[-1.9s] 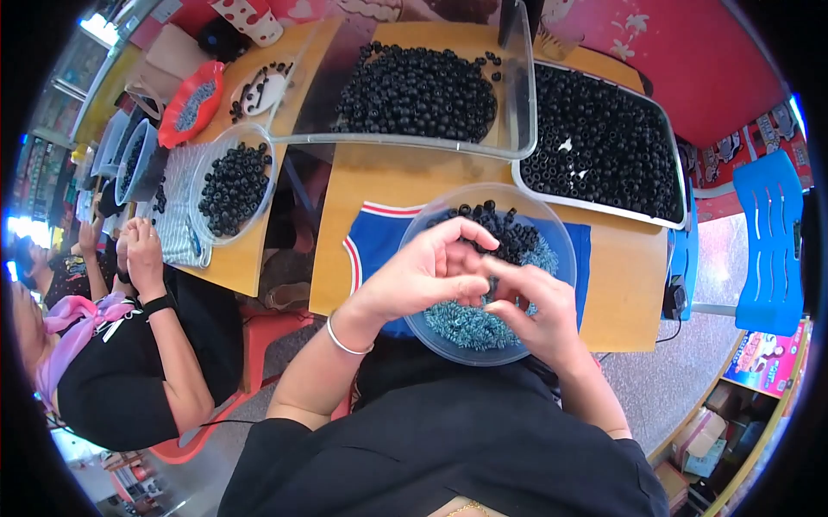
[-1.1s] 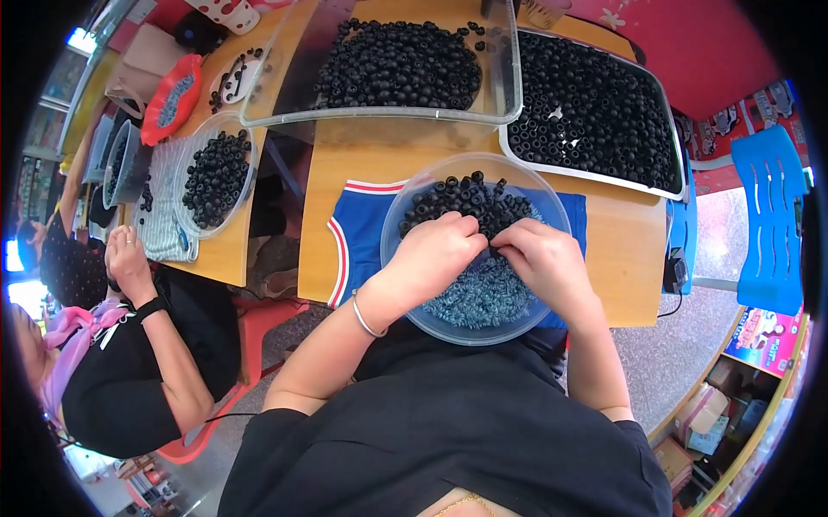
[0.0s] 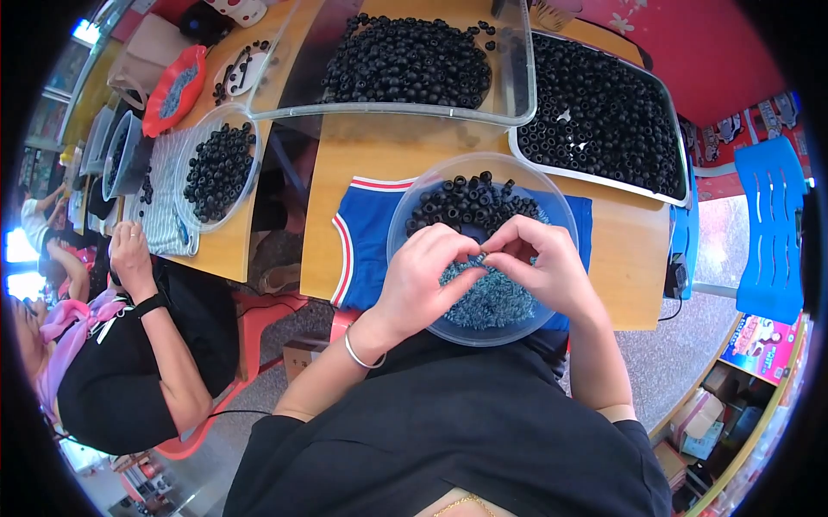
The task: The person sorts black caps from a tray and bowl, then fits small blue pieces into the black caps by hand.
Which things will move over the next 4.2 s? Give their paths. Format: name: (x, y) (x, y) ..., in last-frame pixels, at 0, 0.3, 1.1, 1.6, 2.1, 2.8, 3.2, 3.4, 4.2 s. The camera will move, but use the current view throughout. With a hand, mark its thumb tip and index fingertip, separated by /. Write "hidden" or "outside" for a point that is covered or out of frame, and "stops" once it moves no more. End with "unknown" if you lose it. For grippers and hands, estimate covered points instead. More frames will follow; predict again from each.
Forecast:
black cap: (480, 255) hidden hidden (478, 249) (485, 256) (463, 241) (465, 243) (469, 242) (481, 253)
small blue piece: hidden hidden (526, 241) (503, 255) hidden hidden hidden hidden hidden
left hand: (477, 272)/(476, 251) (480, 276)/(478, 263) (459, 233)/(462, 231) (463, 243)/(478, 235) (474, 252)/(478, 234) (453, 241)/(459, 228) (452, 243)/(463, 229) (453, 237)/(467, 227) (466, 254)/(474, 239)
right hand: (489, 258)/(494, 250) (493, 266)/(498, 260) (527, 245)/(528, 235) (508, 263)/(513, 253) (495, 272)/(502, 261) (530, 231)/(531, 220) (517, 229)/(517, 218) (516, 232)/(516, 219) (495, 266)/(499, 255)

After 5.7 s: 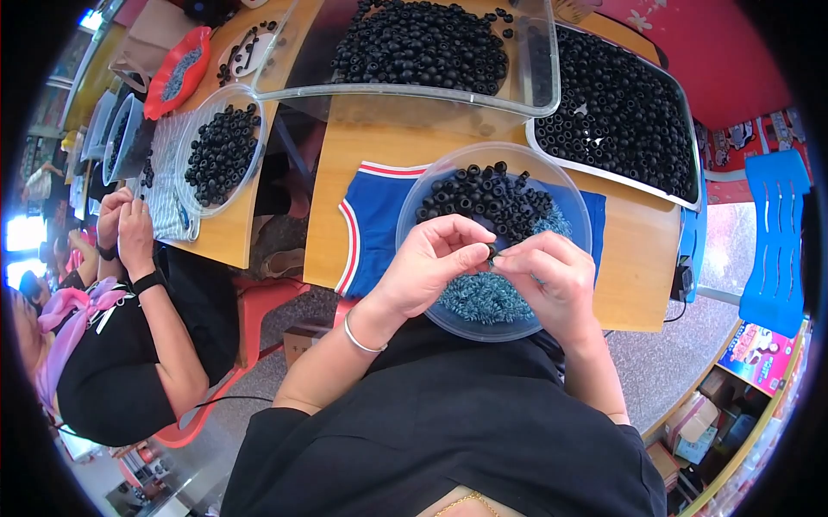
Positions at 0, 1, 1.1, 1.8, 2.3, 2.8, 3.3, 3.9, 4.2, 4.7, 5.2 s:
black cap: hidden hidden hidden hidden hidden hidden hidden (508, 245) (506, 247) (485, 239) (480, 239)
small blue piece: hidden hidden hidden hidden hidden hidden (544, 236) (519, 245) hidden hidden hidden
left hand: (481, 249)/(487, 238) (481, 251)/(486, 241) (485, 255)/(489, 242) (501, 255)/(502, 213) (500, 197)/(511, 179) (472, 252)/(481, 229) (484, 242)/(488, 227) (500, 248)/(506, 230) (492, 248)/(498, 229) (477, 239)/(485, 225) (472, 236)/(491, 221)
right hand: (499, 268)/(509, 266) (500, 271)/(507, 264) (500, 273)/(504, 258) (504, 271)/(503, 233) (529, 250)/(524, 236) (500, 254)/(498, 250) (549, 240)/(554, 233) (522, 252)/(524, 237) (519, 252)/(518, 238) (533, 238)/(528, 217) (522, 228)/(522, 210)

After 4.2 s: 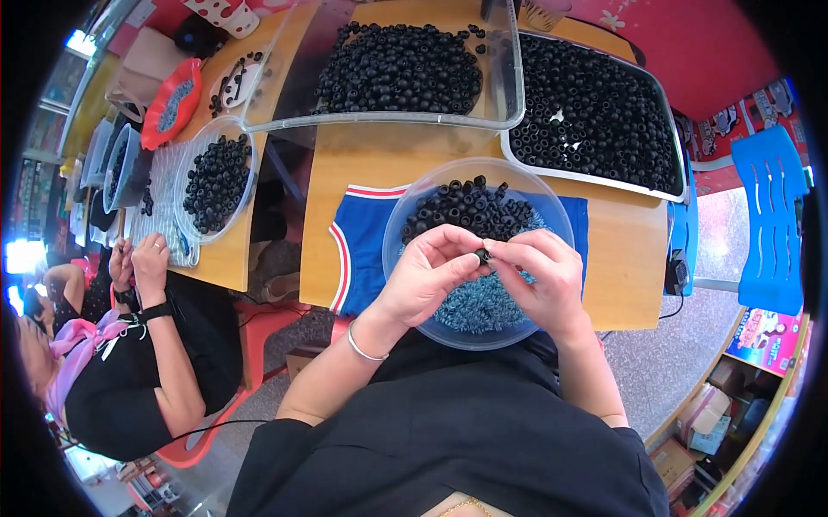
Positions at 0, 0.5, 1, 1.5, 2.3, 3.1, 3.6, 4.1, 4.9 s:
black cap: (483, 256) (463, 250) (458, 251) (462, 254) (470, 264) (470, 281) (484, 203) hidden hidden
left hand: (470, 258)/(474, 240) (455, 251)/(463, 237) (450, 248)/(468, 233) (450, 253)/(468, 238) (457, 265)/(461, 253) (466, 276)/(468, 220) (469, 209)/(476, 177) (462, 263)/(478, 248) (473, 254)/(484, 244)
right hand: (496, 260)/(493, 246) (511, 246)/(503, 226) (502, 237)/(500, 221) (502, 239)/(497, 219) (485, 275)/(482, 265) (471, 293)/(469, 269) (502, 267)/(502, 223) (519, 247)/(513, 237) (527, 245)/(523, 236)

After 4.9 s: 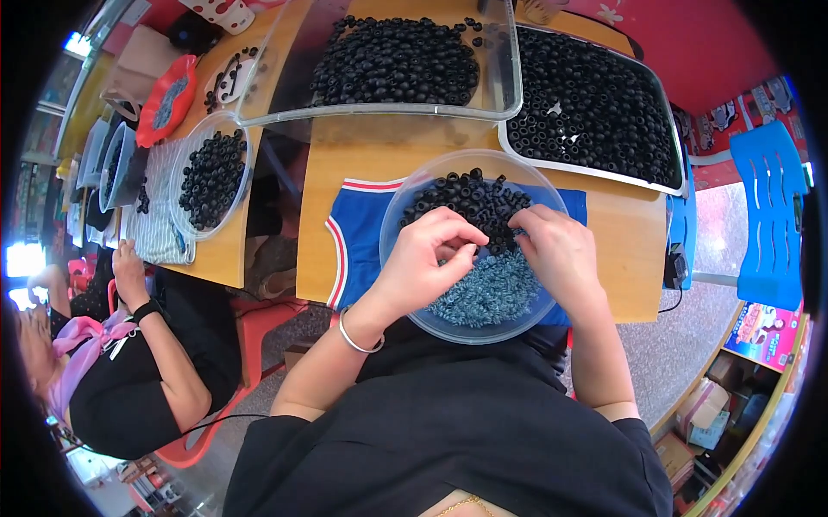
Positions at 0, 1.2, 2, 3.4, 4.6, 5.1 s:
black cap: hidden hidden (499, 267) (489, 257) (451, 239) (454, 238)
small blue piece: hidden (515, 254) (504, 267) (500, 256) hidden hidden
left hand: (471, 246)/(482, 236) (483, 264)/(491, 250) (494, 277)/(495, 261) (488, 268)/(494, 234) (442, 239)/(452, 228) (442, 237)/(453, 224)
right hand: (526, 238)/(522, 229) (516, 263)/(516, 250) (505, 273)/(507, 264) (507, 261)/(513, 254) (498, 236)/(496, 224) (500, 234)/(503, 224)

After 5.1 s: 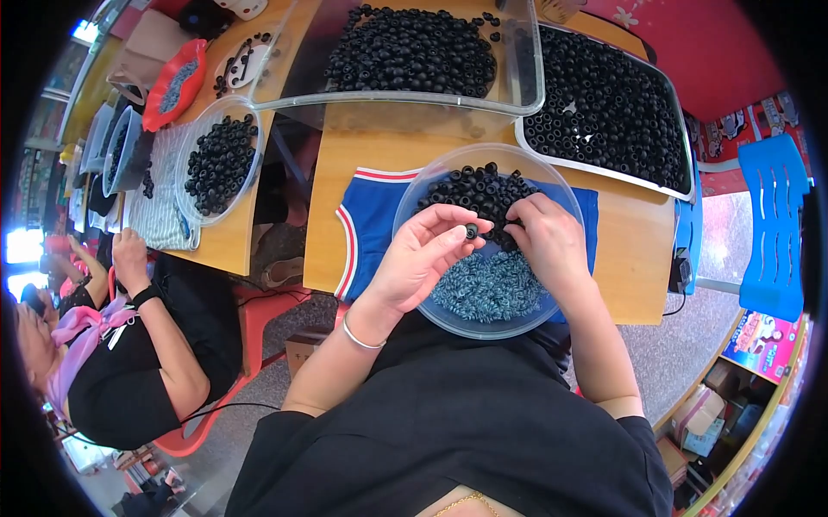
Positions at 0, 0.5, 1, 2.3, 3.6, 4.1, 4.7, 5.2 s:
black cap: (471, 231) (478, 235) (488, 241) (490, 269) hidden hidden hidden hidden
black cap: hidden hidden hidden hidden hidden (480, 231) (474, 232) (492, 248)
left hand: (459, 230)/(470, 217) (465, 235)/(475, 223) (475, 241)/(481, 227) (482, 266)/(489, 216) (482, 243)/(489, 234) (476, 242)/(479, 225) (467, 236)/(476, 220) (488, 255)/(496, 234)
right hand: (514, 230)/(517, 220) (508, 242)/(510, 225) (495, 258)/(508, 245) (484, 286)/(490, 260) (523, 246)/(519, 235) (524, 241)/(523, 229) (536, 270)/(530, 261) (518, 260)/(519, 247)

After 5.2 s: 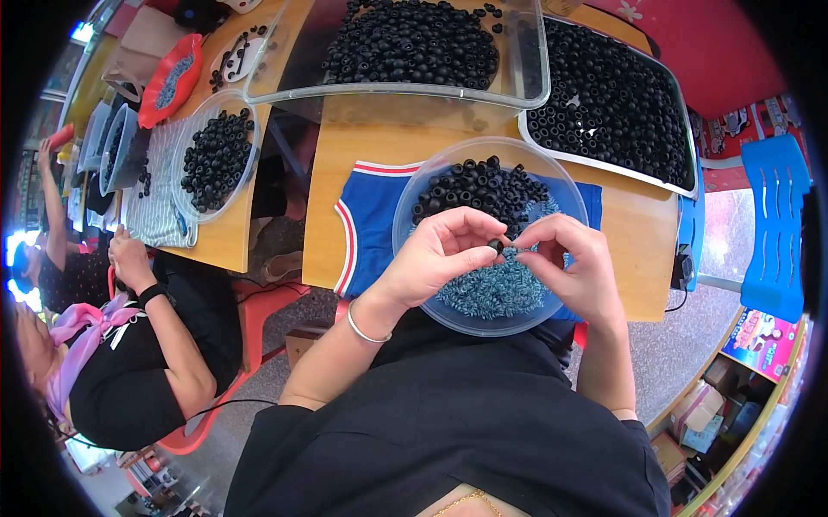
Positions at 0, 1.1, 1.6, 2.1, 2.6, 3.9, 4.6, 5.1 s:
black cap: (495, 246) (480, 231) (483, 234) (496, 238) (498, 243) (495, 265) (521, 266) (519, 272)
small blue piece: hidden hidden (527, 226) (510, 241) (507, 247) hidden hidden hidden
left hand: (491, 252)/(500, 230) (476, 234)/(477, 220) (477, 234)/(483, 221) (481, 235)/(494, 226) (483, 240)/(493, 227) (486, 255)/(497, 218) (517, 259)/(525, 208) (511, 273)/(520, 222)
right hand: (523, 257)/(524, 245) (534, 238)/(532, 229) (537, 231)/(537, 220) (519, 252)/(520, 237) (507, 256)/(516, 241) (487, 286)/(491, 249) (505, 289)/(512, 243) (504, 292)/(513, 254)

